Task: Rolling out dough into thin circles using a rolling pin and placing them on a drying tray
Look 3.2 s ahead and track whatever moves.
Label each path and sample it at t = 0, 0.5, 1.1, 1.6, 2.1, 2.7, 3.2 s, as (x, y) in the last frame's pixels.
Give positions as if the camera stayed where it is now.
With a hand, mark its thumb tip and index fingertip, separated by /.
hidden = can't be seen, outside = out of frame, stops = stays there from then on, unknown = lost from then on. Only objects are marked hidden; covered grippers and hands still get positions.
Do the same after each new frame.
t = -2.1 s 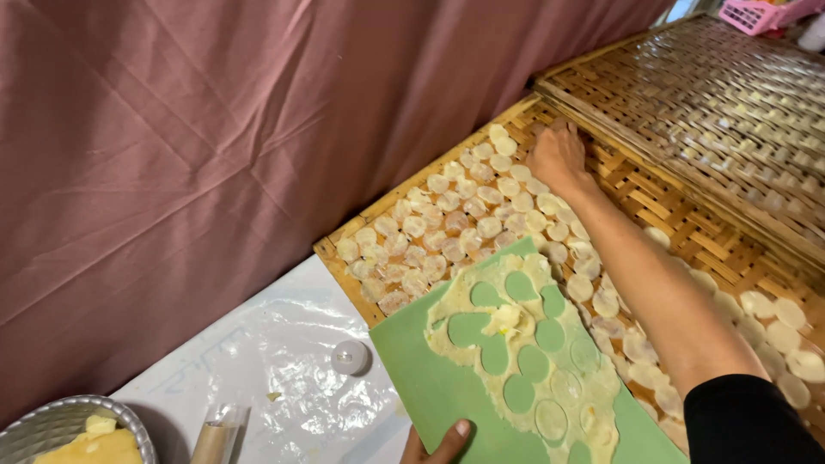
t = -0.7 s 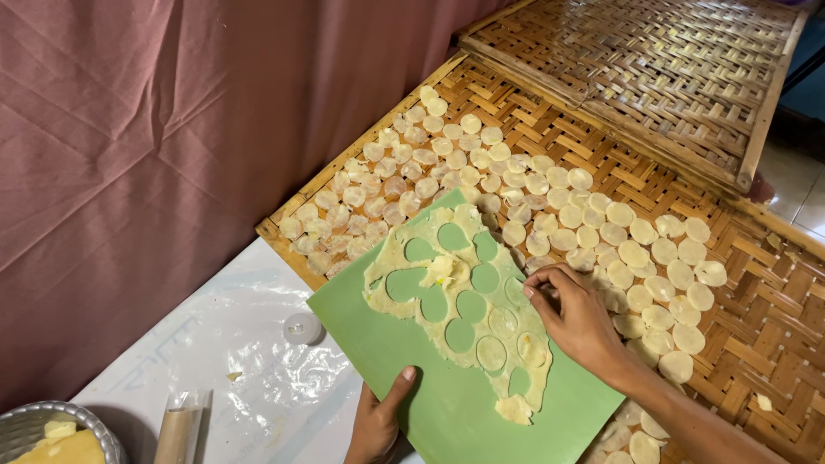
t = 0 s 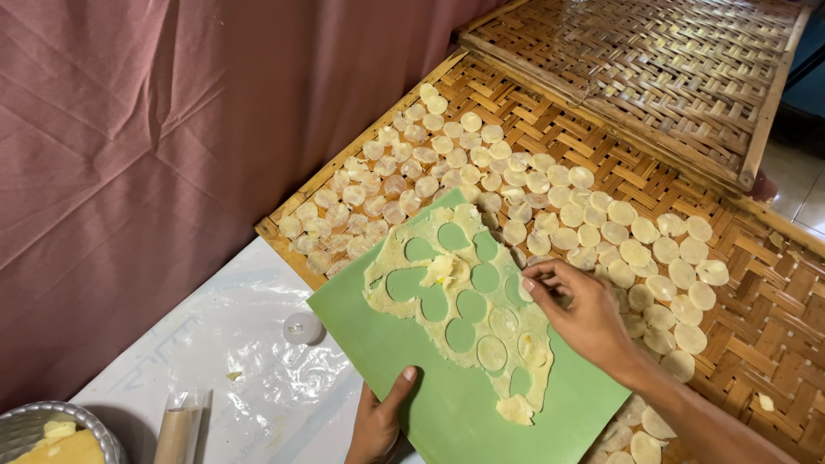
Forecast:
thin dough circle: (525, 286) (462, 117) (445, 112) (444, 119) (451, 120) stops
thin dough circle: (491, 353) (497, 361) (501, 369) (502, 369) (498, 367) (493, 360) (490, 361)
thin dough circle: (504, 322) (509, 329) (513, 336) (513, 336) (511, 335) (505, 329) (502, 329)
left hand: (409, 375)/(408, 358) (414, 383)/(407, 363) (418, 391)/(410, 371) (419, 391)/(411, 367) (415, 386)/(409, 366) (410, 380)/(414, 361) (411, 381)/(412, 360)
right hand: (530, 291)/(525, 273) (468, 113)/(467, 115) (463, 109)/(455, 108) (465, 116)/(455, 115) (501, 122)/(490, 105) (530, 322)/(515, 307) (505, 375)/(497, 351)

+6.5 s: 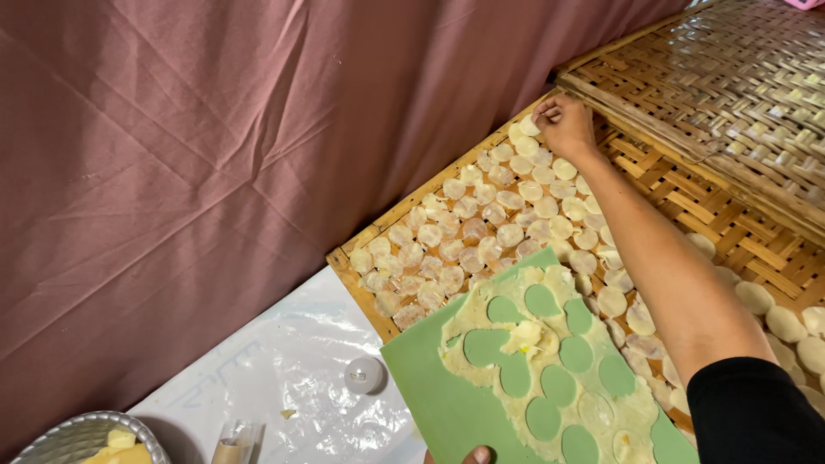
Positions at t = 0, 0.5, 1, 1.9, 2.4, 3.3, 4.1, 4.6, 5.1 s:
sheet of dough: hidden hidden (548, 370) (540, 360) (538, 357) (538, 357) (541, 359) (547, 366) (554, 373)
thin dough circle: hidden hidden (593, 409) (592, 402) (593, 401) (605, 419) (583, 196) (550, 119) (555, 142)
right hand: (540, 119)/(538, 114) (543, 117)/(541, 114) (568, 158)/(551, 137) (553, 307)/(534, 288) (620, 418)/(596, 385) (599, 420)/(598, 406) (568, 169)/(564, 168) (561, 113)/(556, 109) (586, 152)/(572, 138)

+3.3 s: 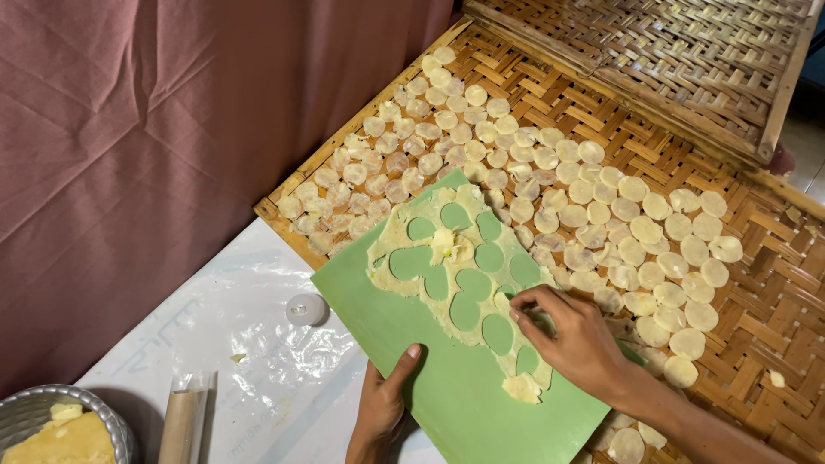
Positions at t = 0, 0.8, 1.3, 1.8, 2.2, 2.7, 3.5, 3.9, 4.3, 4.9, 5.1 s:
sheet of dough: (469, 278) (475, 283) (481, 288) (487, 293) (472, 276) (471, 275) (471, 276) (472, 275) (470, 277) (472, 282) (477, 284)
thin dough circle: (505, 303) (467, 101) (457, 50) (462, 69) stops
thin dough circle: hidden (541, 338) (547, 341) (554, 345) (540, 324) (540, 325) (542, 330) (545, 328) (548, 281) (477, 92) (473, 76)
right hand: (520, 319)/(518, 307) (478, 96)/(476, 97) (476, 48)/(472, 45) (504, 86)/(490, 74) (519, 140)/(513, 133) (564, 328)/(542, 313) (564, 339)/(550, 323) (558, 333)/(550, 318) (566, 289)/(556, 265) (487, 86)/(486, 83) (481, 72)/(479, 68)

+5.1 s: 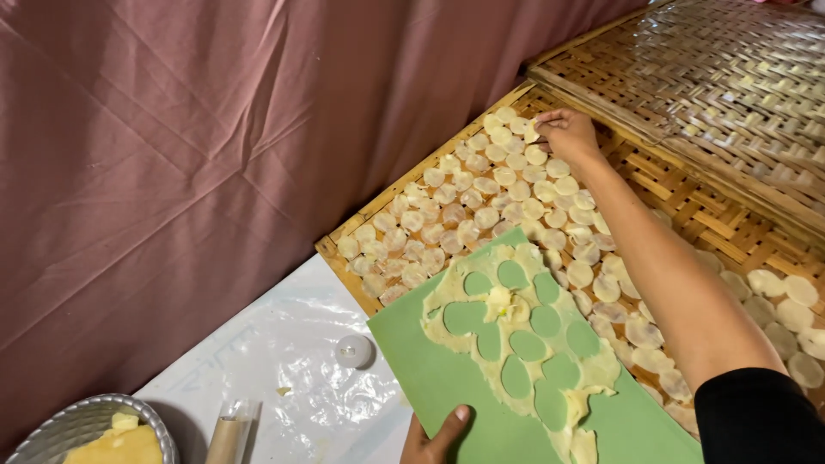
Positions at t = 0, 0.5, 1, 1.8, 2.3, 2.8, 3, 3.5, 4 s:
green plastic mat: (526, 374) (527, 376) (530, 375) (462, 441) outside outside outside outside outside
sheet of dough: (523, 338) (523, 340) (523, 335) (435, 374) outside outside outside outside outside
small round plastic cutter: (353, 351) (353, 351) (353, 351) hidden hidden (390, 423) outside (350, 415) (321, 433)
left hand: (462, 414)/(454, 388) (461, 414)/(455, 390) (460, 410)/(456, 386) outside outside outside outside outside outside
right hand: (539, 129)/(538, 125) (556, 150)/(542, 136) (589, 151)/(582, 127) (604, 365)/(589, 339) (352, 370)/(335, 331) (374, 436)/(398, 393) outside (342, 430)/(369, 408) (314, 453)/(341, 417)

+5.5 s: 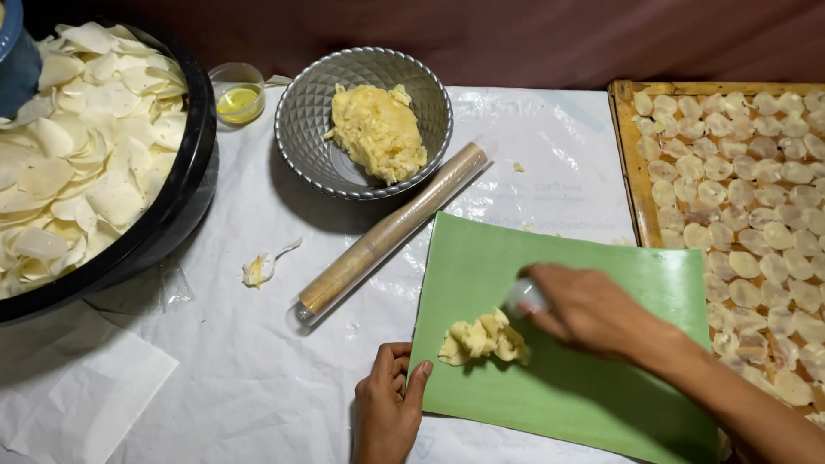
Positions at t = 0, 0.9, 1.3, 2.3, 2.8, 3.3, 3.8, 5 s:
sheet of dough: (483, 340) (512, 304) (499, 309) (554, 303) (647, 304) (642, 302) (668, 296) (633, 307)
small round plastic cutter: (525, 296) (599, 203) stops
plastic-wrapped wooden rolling pin: (391, 232) (391, 232) (391, 232) (391, 232) (391, 232) (391, 232) (399, 229) (408, 250)
small lump of dough: hidden hidden hidden (510, 275) (502, 269) (480, 300) stops
left hand: (425, 369)/(415, 356) (420, 371)/(419, 363) (422, 376)/(420, 363) (489, 281)/(490, 263) (474, 281)/(464, 264) (421, 253)/(414, 221) (390, 267)/(375, 227) (378, 275)/(374, 252)
right hand: (526, 301)/(530, 277) (517, 290)/(526, 271) (499, 314)/(498, 258) (584, 321)/(597, 300) (660, 321)/(696, 282) (725, 292)/(719, 280) (568, 284)/(572, 250) (269, 108)/(268, 103)

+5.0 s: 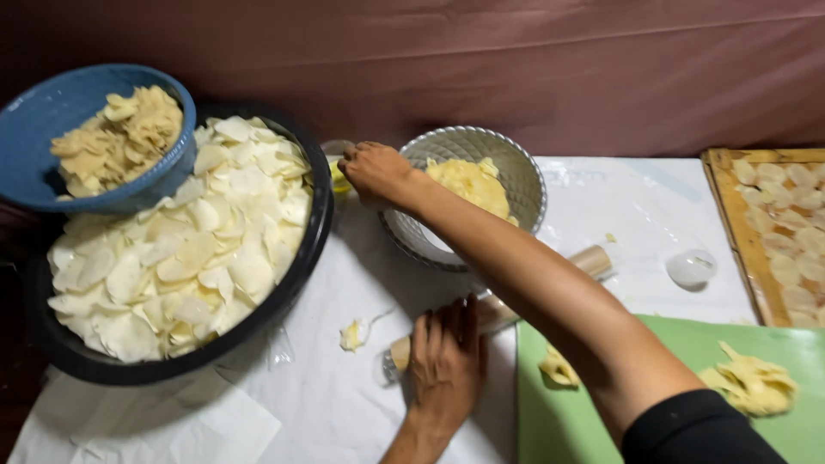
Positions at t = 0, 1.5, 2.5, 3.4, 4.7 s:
green plastic mat: (670, 406) (670, 406) (682, 424) (684, 395) (684, 395)
sheet of dough: (750, 384) (750, 384) (750, 384) (715, 327) (701, 316)
plastic-wrapped wooden rolling pin: (496, 309) (493, 298) (493, 298) (493, 298) (479, 287)
small lump of dough: (558, 367) (558, 367) (558, 367) (558, 367) (550, 329)
left hand: (471, 334)/(467, 312) (521, 399)/(499, 410) (524, 403)/(499, 413) (526, 402)/(495, 390) (472, 322)/(457, 283)
right hand: (362, 182)/(361, 178) (574, 422)/(601, 361) (629, 396)/(671, 354) (691, 345)/(739, 325) (538, 310)/(533, 298)

